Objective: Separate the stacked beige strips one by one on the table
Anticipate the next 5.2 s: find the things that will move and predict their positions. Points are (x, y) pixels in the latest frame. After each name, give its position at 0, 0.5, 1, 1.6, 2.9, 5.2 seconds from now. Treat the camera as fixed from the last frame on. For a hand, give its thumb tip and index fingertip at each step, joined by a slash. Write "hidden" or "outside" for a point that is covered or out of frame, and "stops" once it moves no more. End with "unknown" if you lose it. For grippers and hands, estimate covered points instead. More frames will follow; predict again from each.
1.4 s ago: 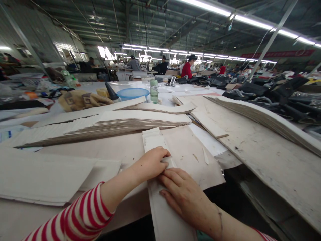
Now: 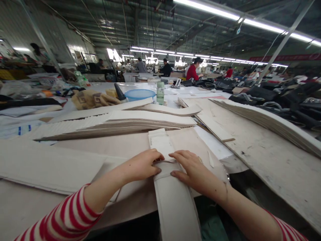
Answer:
beige strip: (176, 206) (177, 205) (178, 207) (178, 206) (180, 208) (49, 181)
left hand: (158, 170)/(165, 162) (157, 169)/(162, 166) (157, 172)/(161, 175) (152, 169)/(156, 167) (163, 188)/(157, 163) (73, 125)/(77, 120)
right hand: (174, 172)/(169, 157) (172, 173)/(162, 165) (173, 172)/(165, 172) (174, 174)/(165, 164) (175, 174)/(165, 165) (168, 182)/(161, 182)

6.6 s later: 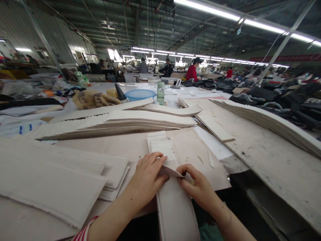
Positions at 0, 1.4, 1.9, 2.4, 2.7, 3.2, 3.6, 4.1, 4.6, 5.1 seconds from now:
beige strip: (176, 209) (175, 212) (176, 212) (176, 213) stops
left hand: (165, 175)/(168, 161) (169, 172)/(174, 166) (171, 172)/(175, 168) (172, 172)/(179, 167) (174, 170)/(178, 174) (174, 176)/(180, 172) (170, 173)/(174, 167) (163, 175)/(166, 172) (161, 178)/(164, 173) (158, 180)/(157, 175)
right hand: (182, 179)/(179, 178) (179, 185)/(173, 180) (183, 180)/(180, 179) (183, 179)/(177, 175) (182, 180)/(176, 175) (183, 179)/(181, 179) (180, 175)/(173, 155) (180, 176)/(167, 170) (170, 180)/(168, 176) (170, 180)/(161, 178)

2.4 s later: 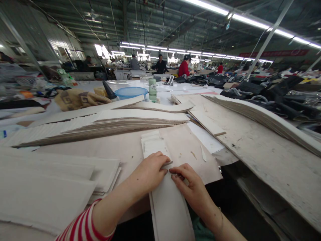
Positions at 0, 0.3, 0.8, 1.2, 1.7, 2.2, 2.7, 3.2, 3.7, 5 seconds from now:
left hand: (165, 169)/(171, 164) (167, 168)/(171, 171) (167, 173)/(173, 169) (163, 171)/(167, 165) (156, 174)/(159, 170) (153, 177)/(156, 172) (151, 180)/(149, 174) (144, 188)/(151, 175) (143, 163)/(148, 158) (158, 163)/(166, 155)
right hand: (175, 176)/(170, 173) (175, 177)/(169, 172) (176, 176)/(174, 176) (172, 173)/(165, 153) (172, 173)/(160, 169) (162, 178)/(161, 175) (163, 178)/(153, 177) (161, 182)/(157, 183) (156, 186)/(150, 174) (157, 186)/(152, 173)

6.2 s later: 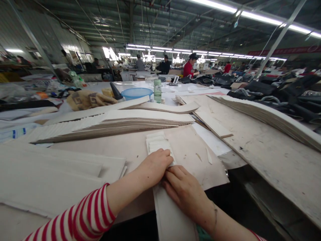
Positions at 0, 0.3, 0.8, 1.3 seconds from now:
beige strip: (172, 210) (173, 206) stops
left hand: (167, 164)/(170, 169) (165, 164)/(174, 165) (158, 165)/(161, 161) (160, 164)/(160, 167)
right hand: (167, 183)/(163, 180) (173, 170)/(171, 163) (170, 172)/(163, 162) (169, 171)/(164, 166)

